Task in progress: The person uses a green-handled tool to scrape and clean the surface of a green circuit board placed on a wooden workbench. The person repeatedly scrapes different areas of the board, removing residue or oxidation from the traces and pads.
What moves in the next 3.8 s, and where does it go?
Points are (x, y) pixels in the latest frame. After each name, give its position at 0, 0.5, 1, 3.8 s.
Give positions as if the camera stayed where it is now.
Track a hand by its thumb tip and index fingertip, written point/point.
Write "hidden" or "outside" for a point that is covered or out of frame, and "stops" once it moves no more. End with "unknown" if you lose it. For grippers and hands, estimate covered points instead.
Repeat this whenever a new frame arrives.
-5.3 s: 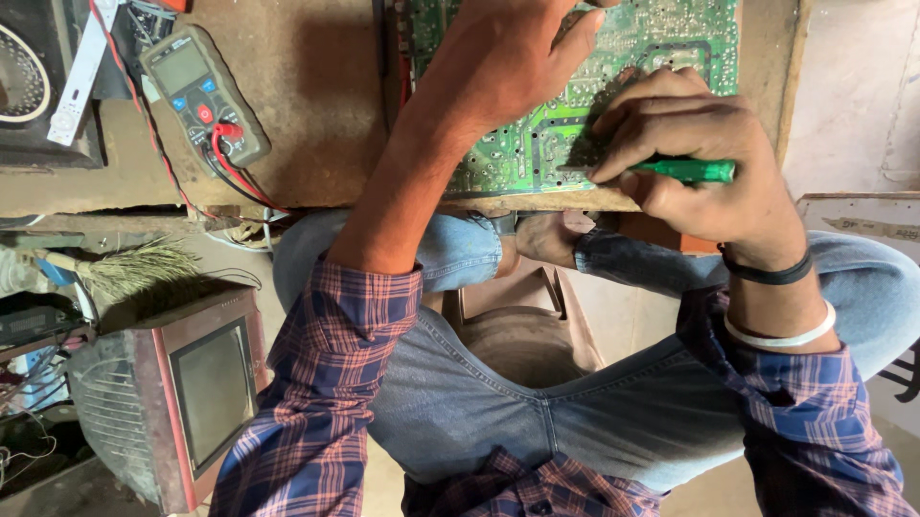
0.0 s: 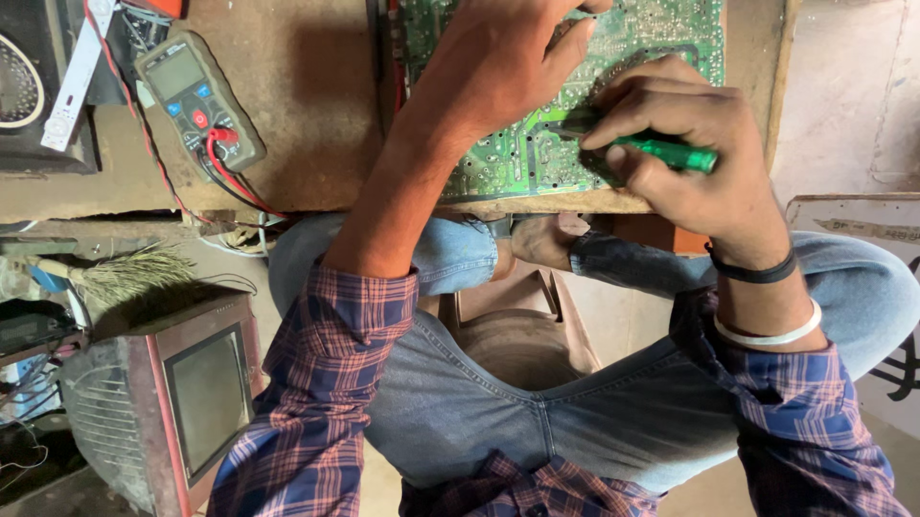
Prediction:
right hand: (618, 158)/(594, 143) (632, 179)/(602, 158) (632, 174)/(599, 154) (632, 169)/(599, 152)

